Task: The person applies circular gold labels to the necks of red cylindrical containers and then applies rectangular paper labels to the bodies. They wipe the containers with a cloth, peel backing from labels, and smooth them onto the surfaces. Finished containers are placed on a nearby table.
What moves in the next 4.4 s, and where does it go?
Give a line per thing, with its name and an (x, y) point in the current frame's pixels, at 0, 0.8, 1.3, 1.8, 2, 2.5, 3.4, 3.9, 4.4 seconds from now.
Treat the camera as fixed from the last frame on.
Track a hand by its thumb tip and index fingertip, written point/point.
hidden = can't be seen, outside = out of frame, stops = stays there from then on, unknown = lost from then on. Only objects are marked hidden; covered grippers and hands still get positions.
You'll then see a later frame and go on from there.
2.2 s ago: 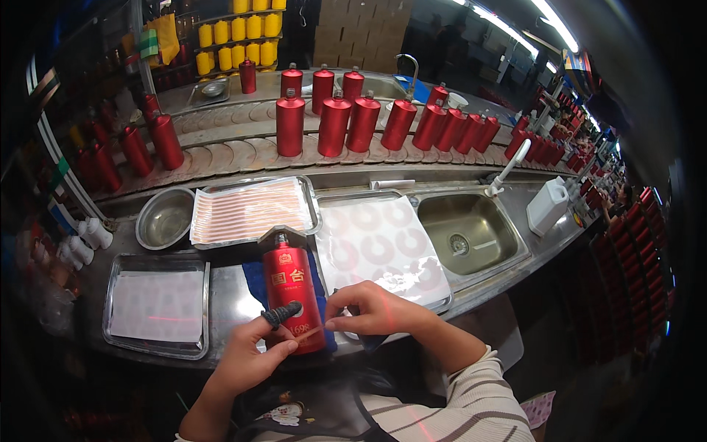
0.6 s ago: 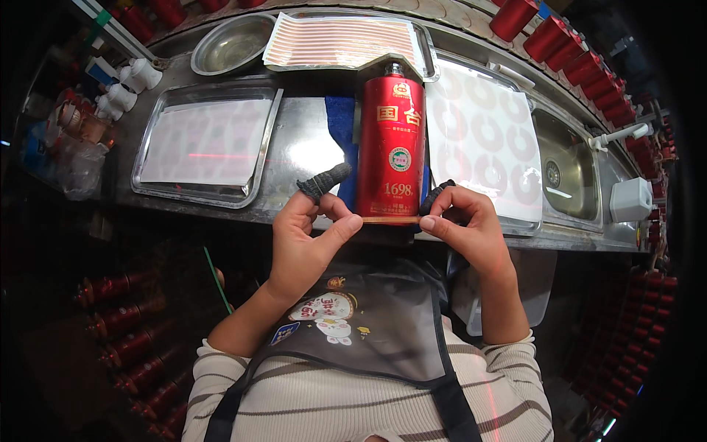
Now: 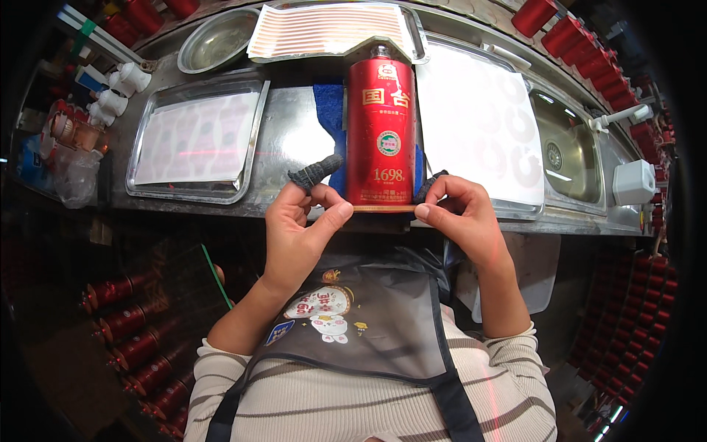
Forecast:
left hand: (348, 208)/(335, 165) (349, 202)/(337, 164) (350, 205)/(338, 169) (351, 206)/(340, 174) (350, 206)/(340, 175) (344, 202)/(335, 193) (370, 207)/(332, 206) stops
right hand: (417, 211)/(430, 213) (417, 209)/(430, 210) (416, 208)/(426, 210) (412, 210)/(423, 212) (410, 210)/(421, 212) (409, 210)/(417, 211) (396, 209)/(413, 214) (396, 210)/(414, 213) (410, 200)/(414, 206)

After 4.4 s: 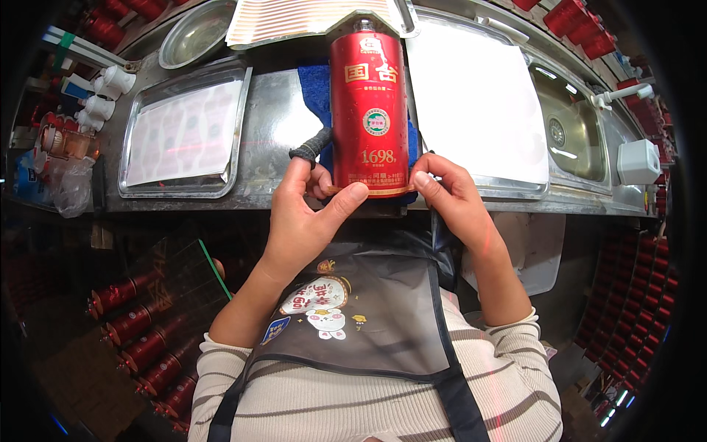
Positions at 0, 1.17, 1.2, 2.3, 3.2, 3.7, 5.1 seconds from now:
thin gold label strip: (384, 192) (393, 190) (394, 190) (396, 183) (383, 185) (385, 187) (390, 191)
left hand: (365, 188)/(327, 185) (371, 190)/(337, 170) (372, 190)/(342, 172) (355, 208)/(355, 183) (360, 229)/(339, 210) (362, 231)/(353, 208) (346, 217)/(358, 190)
right hand: (410, 178)/(415, 186) (404, 186)/(419, 186) (404, 186)/(420, 186) (416, 179)/(428, 179) (404, 182)/(422, 186) (396, 183)/(415, 185) (421, 192)/(426, 193)

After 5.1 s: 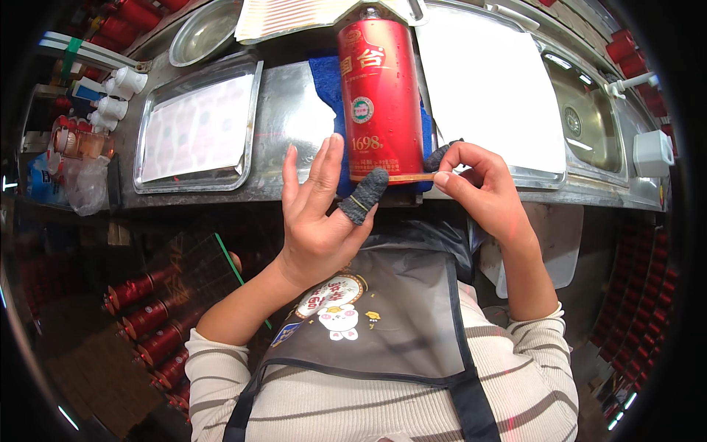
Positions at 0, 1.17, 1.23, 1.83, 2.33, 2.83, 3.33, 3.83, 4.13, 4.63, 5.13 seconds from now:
thin gold label strip: (407, 178) (404, 180) (406, 180) (397, 179) (403, 180) (400, 179) (394, 182) (395, 180) (395, 179) (384, 183) hidden
left hand: (362, 206)/(374, 176) (369, 206)/(369, 181) (370, 205)/(374, 180) (383, 186)/(377, 148) (365, 203)/(377, 164) (387, 185)/(389, 141) (358, 207)/(354, 181) (395, 204)/(382, 195) (391, 188)/(380, 138) (363, 209)/(362, 174) (401, 176)/(407, 142)
right hand: (438, 179)/(444, 180) (436, 179)/(442, 182) (435, 179)/(442, 182) (430, 178)/(433, 181) (432, 176)/(437, 181) (427, 176)/(429, 179) (432, 176)/(436, 180) (433, 173)/(436, 178) (428, 180)/(429, 181) (398, 175)/(429, 163) (429, 182)/(429, 162)

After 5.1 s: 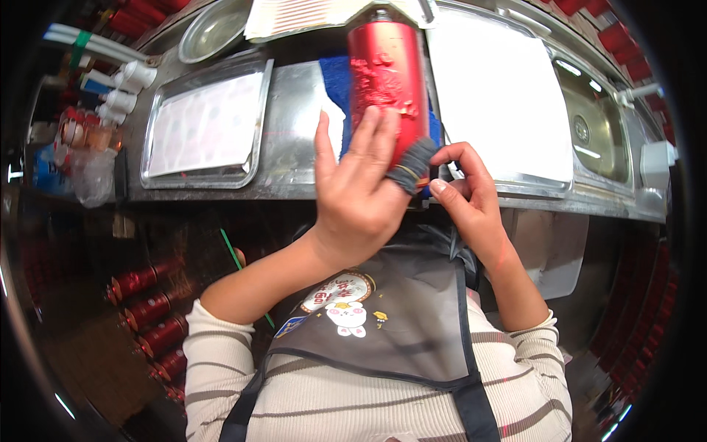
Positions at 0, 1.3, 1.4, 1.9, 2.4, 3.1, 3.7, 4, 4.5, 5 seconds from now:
left hand: (407, 179)/(414, 146) (371, 178)/(353, 128) (370, 179)/(351, 129) (379, 182)/(357, 131) (383, 178)/(359, 136) (399, 179)/(370, 135) (402, 176)/(369, 136) (386, 159)/(370, 132) (382, 173)/(361, 129) (385, 172)/(362, 123)
right hand: (435, 187)/(436, 166) (384, 185)/(418, 150) (386, 185)/(417, 149) (391, 184)/(415, 148) (409, 181)/(418, 147) (408, 176)/(418, 144) (411, 179)/(418, 145) (412, 182)/(415, 147) (410, 181)/(420, 139) (417, 184)/(426, 138)

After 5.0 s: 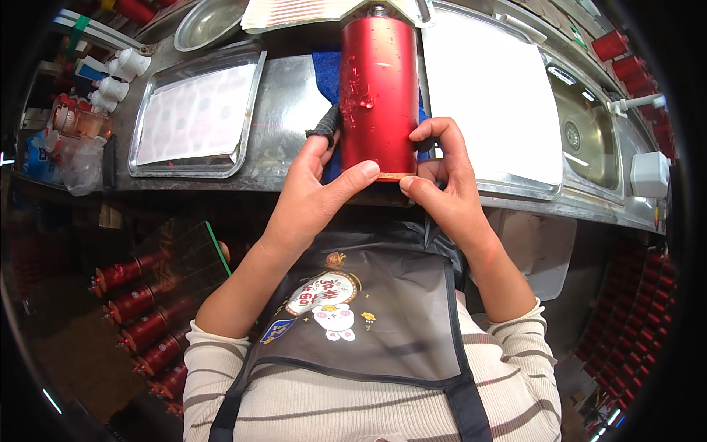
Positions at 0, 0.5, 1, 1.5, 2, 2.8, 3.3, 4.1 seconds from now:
thin gold label strip: (390, 176) (385, 176) (393, 176) (382, 175) (372, 175) (377, 178) (380, 178) (364, 184)
left hand: (374, 166)/(353, 118) (375, 167)/(355, 115) (384, 171)/(361, 119) (396, 169)/(365, 128) (388, 193)/(353, 123) (376, 175)/(350, 120) (358, 169)/(340, 119) (350, 172)/(328, 129)
right hand: (407, 180)/(417, 134) (396, 175)/(414, 138) (402, 165)/(417, 138) (403, 164)/(413, 139) (409, 171)/(414, 141) (387, 169)/(415, 135) (407, 170)/(413, 139) (381, 176)/(405, 134)

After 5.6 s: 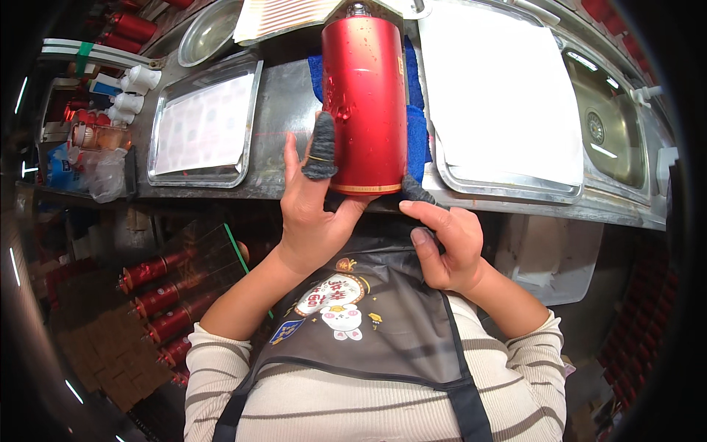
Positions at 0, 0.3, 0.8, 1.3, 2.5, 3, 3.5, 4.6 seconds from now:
red cylindrical bottle: (365, 104) (370, 104) (373, 106) (375, 101) (347, 193) (234, 379) (318, 423) (325, 439)
thin gold label strip: (368, 188) (358, 187) (368, 190) (381, 186) (418, 255) hidden hidden hidden
left hand: (372, 188)/(354, 134) (373, 187)/(347, 129) (372, 192)/(360, 123) (403, 198)/(356, 116) (245, 162)/(244, 153) (229, 383)/(233, 390) (309, 439)/(314, 441) outside
right hand: (420, 233)/(406, 206) (408, 238)/(383, 214) (420, 232)/(404, 214) (433, 224)/(423, 206) (415, 220)/(385, 142) (365, 179)/(321, 154) (328, 195)/(303, 179) (373, 165)/(356, 149)

